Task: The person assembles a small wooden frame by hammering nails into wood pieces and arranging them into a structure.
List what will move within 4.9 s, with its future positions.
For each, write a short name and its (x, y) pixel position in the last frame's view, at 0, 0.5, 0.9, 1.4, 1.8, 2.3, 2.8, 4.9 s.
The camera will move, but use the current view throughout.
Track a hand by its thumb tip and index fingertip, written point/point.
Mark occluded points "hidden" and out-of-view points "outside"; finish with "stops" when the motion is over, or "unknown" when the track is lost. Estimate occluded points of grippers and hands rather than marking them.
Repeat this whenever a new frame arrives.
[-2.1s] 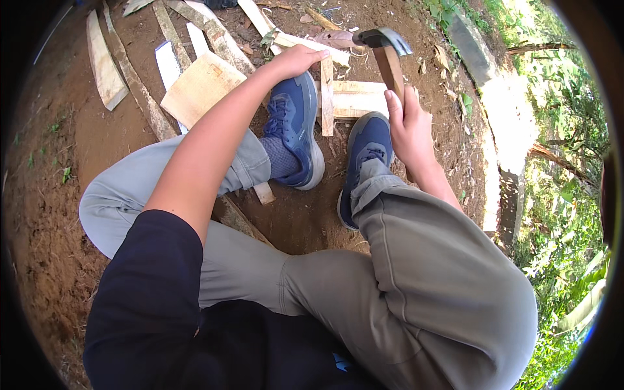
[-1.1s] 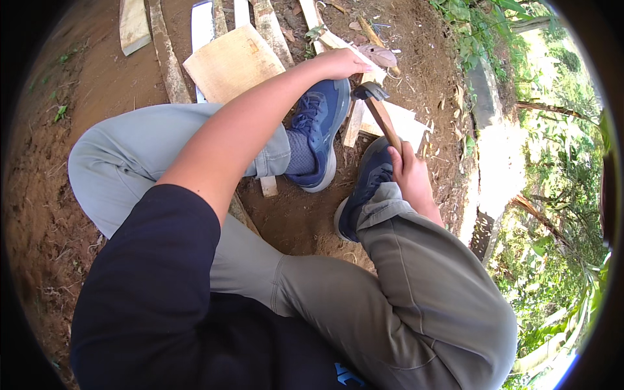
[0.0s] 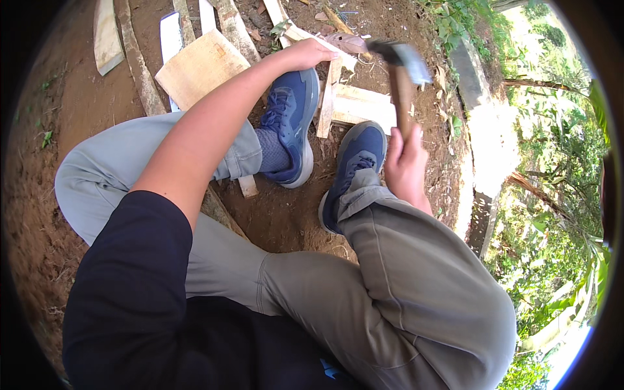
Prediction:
claw hammer with wooden handle: (401, 88) (370, 95) (376, 86) (410, 93) (370, 98) (359, 92) (394, 98) (354, 95)
right hand: (387, 130)/(394, 137) (382, 133)/(388, 137) (386, 130)/(394, 133) (388, 132)/(395, 135) (380, 135)/(389, 139) (378, 129)/(388, 133) (378, 133)/(388, 136) (368, 129)/(379, 132)

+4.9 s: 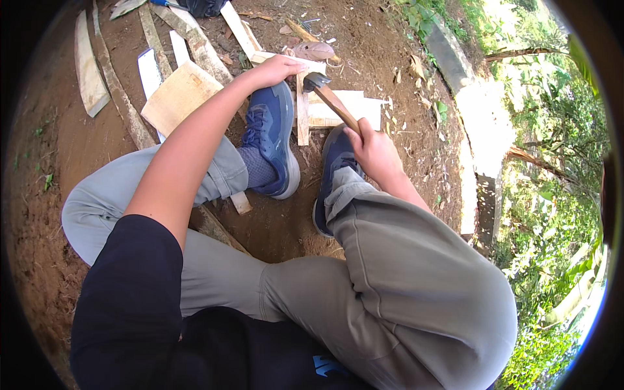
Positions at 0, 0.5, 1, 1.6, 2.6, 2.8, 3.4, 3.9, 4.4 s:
claw hammer with wooden handle: (331, 99) (350, 93) (337, 91) (315, 99) (326, 103) (365, 94) (317, 95) (343, 89) (324, 100)
left hand: (303, 66)/(304, 66) (308, 66)/(308, 67) (310, 69)/(307, 70) (294, 64)/(294, 63) (299, 65)/(298, 65) (312, 63)/(309, 65) (299, 63)/(299, 64) (303, 66)/(299, 57) (282, 52)/(285, 49)
right hand: (350, 130)/(361, 131) (352, 130)/(363, 132) (350, 130)/(363, 132) (337, 125)/(349, 127) (344, 134)/(356, 136) (362, 129)/(371, 133) (336, 122)/(352, 126) (357, 121)/(371, 127) (341, 132)/(352, 133)

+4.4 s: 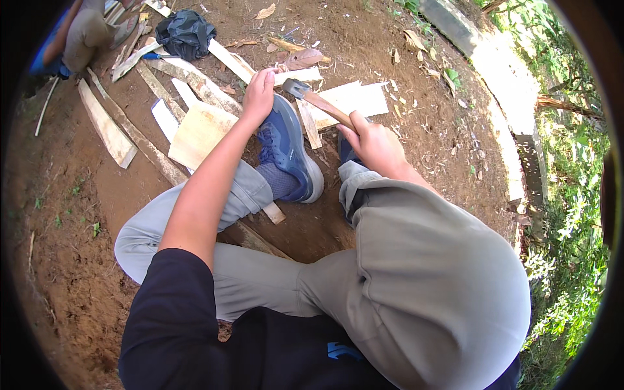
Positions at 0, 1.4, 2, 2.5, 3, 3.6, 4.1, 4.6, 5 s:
claw hammer with wooden handle: (320, 103) (385, 80) (406, 69) (379, 73) (430, 82) (408, 174) stops
short pale wooden strip: (293, 77) (293, 77) (293, 77) (293, 77) (293, 77) (293, 77) (287, 75) (291, 78) (340, 59)
left hand: (271, 72)/(275, 68) (313, 114)/(304, 110) (304, 116)/(298, 110) (310, 116)/(302, 109) (316, 105)/(306, 97) (304, 114)/(291, 94) (309, 115)/(293, 101) (307, 116)/(290, 101) (291, 102)/(290, 102)
right hand: (344, 129)/(356, 126) (377, 122)/(382, 123) (378, 106)/(395, 110) (375, 113)/(386, 114) (416, 109)/(417, 115) (409, 199)/(416, 197) (320, 75)/(315, 64) (316, 79)/(314, 69) (369, 45)/(357, 36)

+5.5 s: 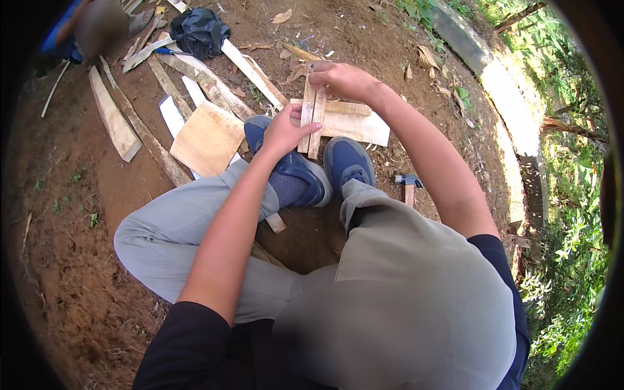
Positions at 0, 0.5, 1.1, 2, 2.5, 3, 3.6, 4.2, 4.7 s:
short pale wooden strip: (318, 119) (316, 120) (322, 117) (354, 115) (354, 114) (352, 115) (354, 112) (353, 121) (353, 121)
left hand: (320, 125)/(301, 110) (318, 123)/(300, 109) (320, 125)/(300, 111) (315, 124)/(297, 112) (316, 125)/(298, 112) (324, 126)/(309, 110) (359, 145)/(343, 130) (344, 141)/(329, 124) (309, 157)/(305, 146)
right hand: (328, 88)/(314, 86) (325, 85)/(318, 83) (320, 101)/(332, 95) (342, 102)/(368, 83) (350, 104)/(360, 93) (347, 105)/(359, 95) (346, 105)/(360, 98) (328, 52)/(324, 52) (314, 37)/(313, 37)

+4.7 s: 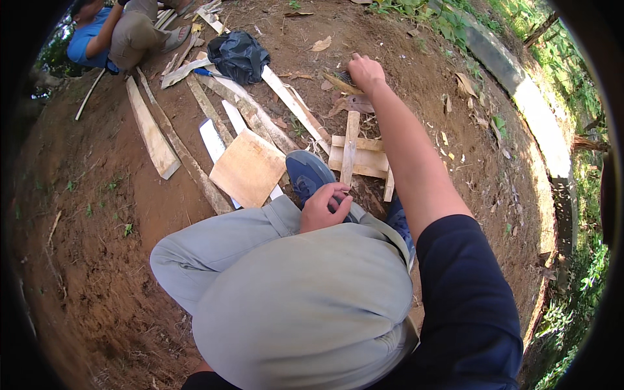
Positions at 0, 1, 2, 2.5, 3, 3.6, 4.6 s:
short pale wooden strip: (390, 177) (390, 177) (392, 152) (391, 160) stops
small metal nail: hidden (349, 46) (407, 135) (395, 138) stops
left hand: (348, 197)/(344, 185) (352, 187)/(348, 175) (397, 177)/(379, 159) (401, 162)/(386, 143) (401, 162)/(388, 144) (393, 152)/(387, 145) (386, 132)/(393, 126)
right hand: (354, 68)/(352, 67) (355, 62)/(354, 58) (409, 138)/(410, 128) (397, 139)/(402, 132) stops

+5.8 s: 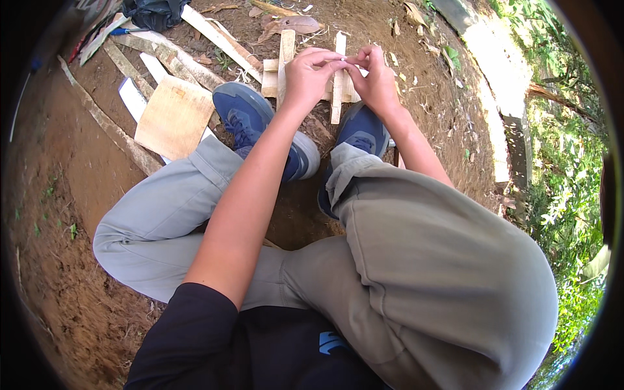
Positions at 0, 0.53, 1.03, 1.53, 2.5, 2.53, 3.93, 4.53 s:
claw hammer with wooden handle: (400, 159) (400, 159) (403, 161) (434, 145) (382, 73) (385, 70) (404, 79) (350, 33)
left hand: (341, 65)/(339, 58) (340, 68)/(338, 63) (338, 67)/(336, 62) (338, 66)/(337, 60) (341, 65)/(340, 59) (339, 66)/(338, 59) (346, 71)/(334, 49) (348, 90)/(331, 69)
right hand: (347, 65)/(361, 52) (405, 152)/(419, 151) (391, 177)/(406, 171) (422, 161)/(423, 161) (383, 103)/(391, 78) (382, 103)/(389, 79) (394, 105)/(401, 97) (343, 62)/(355, 52)

